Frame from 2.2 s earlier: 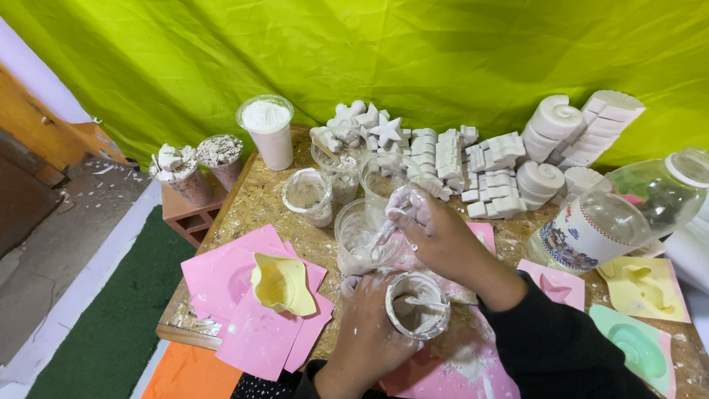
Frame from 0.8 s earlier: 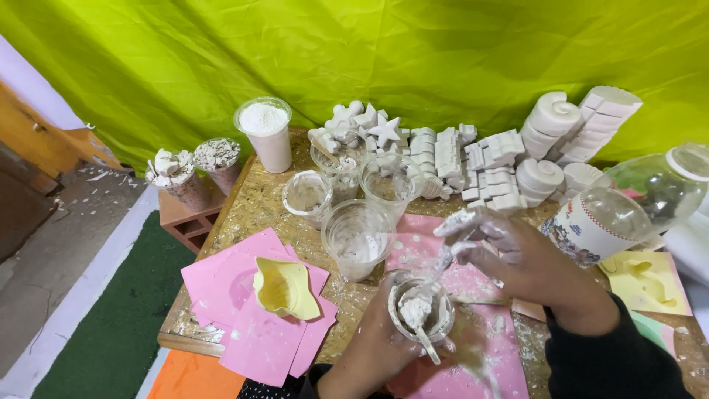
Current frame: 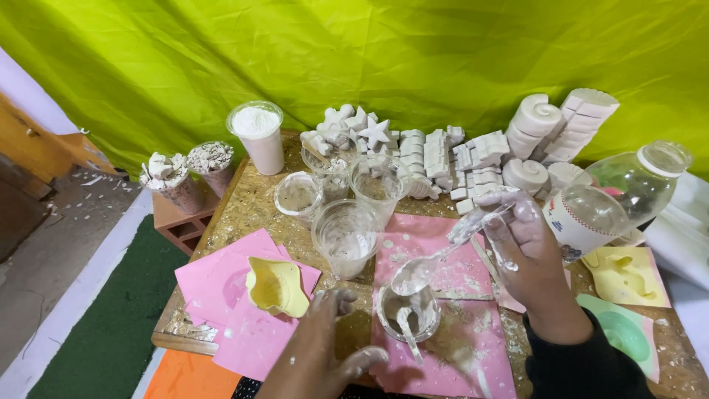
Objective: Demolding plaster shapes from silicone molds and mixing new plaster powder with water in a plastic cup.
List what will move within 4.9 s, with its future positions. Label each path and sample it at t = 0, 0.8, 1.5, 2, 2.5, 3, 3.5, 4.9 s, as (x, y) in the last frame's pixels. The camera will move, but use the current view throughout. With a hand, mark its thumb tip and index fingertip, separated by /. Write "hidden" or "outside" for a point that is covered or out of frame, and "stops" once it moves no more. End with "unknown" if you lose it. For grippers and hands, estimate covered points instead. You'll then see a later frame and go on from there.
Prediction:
wide clear cup of plaster powder: (347, 237) (362, 252) (365, 258) (364, 251) (366, 247) (376, 241) (365, 249) (361, 270)
clear plastic spoon: (440, 257) (423, 233) (376, 255) (371, 255) (384, 253) (392, 238) (417, 225) (419, 249)
left hand: (380, 353)/(349, 310) (365, 279)/(337, 235) (353, 286)/(347, 246) (362, 278)/(347, 243) (360, 273)/(349, 238) (361, 275)/(346, 233) (359, 284)/(326, 241) (366, 284)/(331, 245)
right hand: (492, 218)/(484, 208) (468, 225)/(479, 212) (417, 286)/(405, 271) (407, 277)/(398, 261) (406, 255)/(405, 235) (425, 225)/(417, 232) (473, 201)/(476, 206) (491, 253)/(484, 245)

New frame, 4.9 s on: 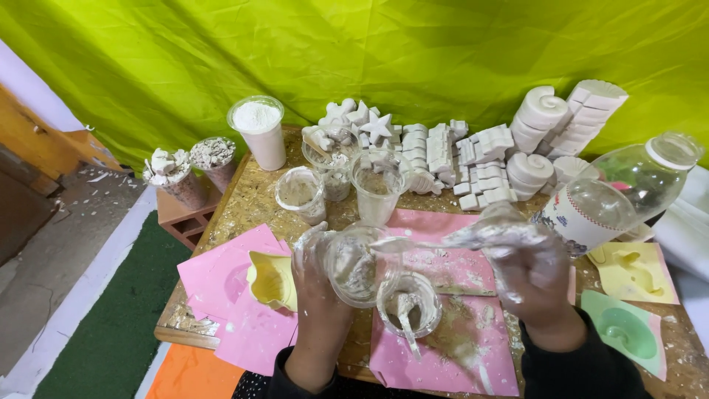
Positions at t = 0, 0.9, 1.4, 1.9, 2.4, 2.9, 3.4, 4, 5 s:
wide clear cup of plaster powder: (360, 265) (362, 258) (344, 242) (335, 241) stops
clear plastic spoon: (419, 244) (387, 250) (439, 270) (443, 258) (374, 238) hidden hidden hidden hidden
clear plastic water bottle: (612, 198) (612, 198) (612, 198) (612, 198) (612, 198) (612, 198) (609, 206) (581, 199) (500, 233)
left hand: (367, 280)/(330, 240) (369, 279)/(324, 239) (349, 283)/(326, 234) (344, 288)/(291, 240) (411, 371)/(349, 293) (425, 340)/(388, 271) (425, 329)/(419, 284) (432, 335)/(422, 294) (435, 341)/(423, 296)
right hand: (492, 248)/(486, 240) (438, 223)/(431, 225) (480, 237)/(472, 235) (521, 237)/(517, 230) (424, 258)/(424, 240) (594, 172)/outside (572, 218)/(652, 167) (528, 217)/(599, 160) (474, 255)/(515, 217)

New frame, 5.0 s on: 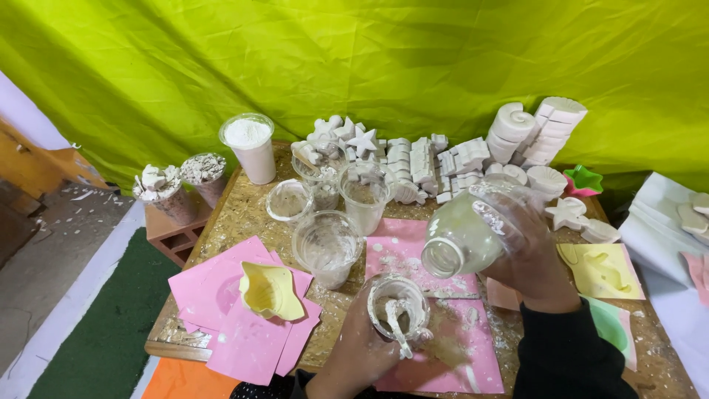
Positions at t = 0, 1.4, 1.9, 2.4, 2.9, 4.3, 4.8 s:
clear plastic water bottle: (479, 229) (460, 231) (458, 231) (458, 231) (471, 228) (564, 198) (564, 198)
right hand: (459, 257)/(494, 218) (451, 259)/(454, 235) (450, 261)/(452, 236) (454, 259)/(455, 234) (452, 258)/(489, 207) (539, 221)/(595, 216) (410, 331)/(408, 327)

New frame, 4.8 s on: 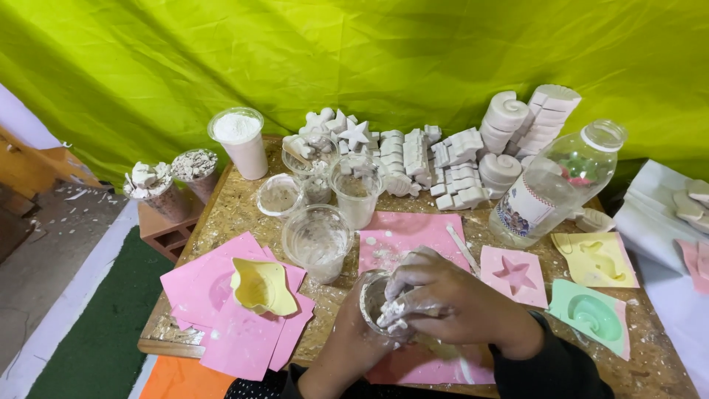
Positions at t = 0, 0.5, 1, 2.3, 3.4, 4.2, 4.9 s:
small white stirring spoon: (390, 317) (390, 299) (397, 287) (387, 317) (391, 309) (381, 308) (390, 307)
left hand: (414, 328)/(399, 287) (417, 326)/(398, 287) (408, 318)/(395, 281) stops
right hand: (399, 324)/(396, 319) (403, 312)/(397, 299) (399, 298)/(404, 279) (400, 321)/(391, 300) (402, 312)/(397, 302) (390, 323)/(381, 304) (398, 315)/(392, 301)

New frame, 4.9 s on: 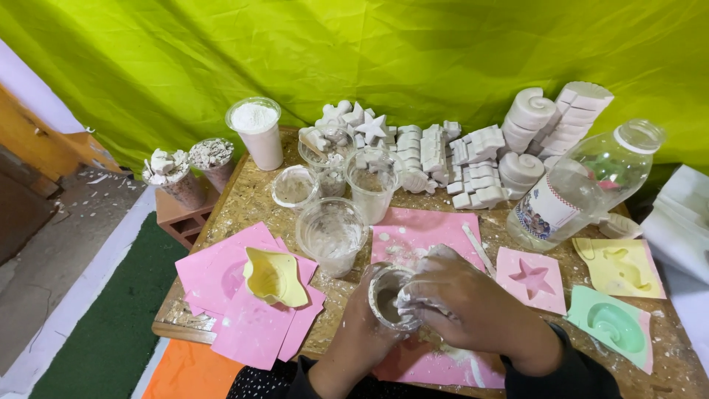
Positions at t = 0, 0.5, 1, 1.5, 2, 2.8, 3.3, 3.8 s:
small white stirring spoon: (403, 304) (404, 287) (403, 304) (401, 293) (403, 301) (400, 305) (410, 299) (406, 301)
left hand: (421, 315)/(407, 282) (419, 313)/(407, 276) (418, 314)/(404, 277) (417, 313)/(403, 276) (424, 317)/(411, 284) (421, 319)/(408, 277) (418, 319)/(407, 279) (419, 325)/(399, 269)
right hand: (412, 312)/(406, 297) (424, 301)/(417, 295) (423, 318)/(417, 295) (436, 312)/(424, 297) (419, 312)/(407, 295) (420, 316)/(402, 306) (421, 310)/(415, 290) (412, 315)/(408, 308)

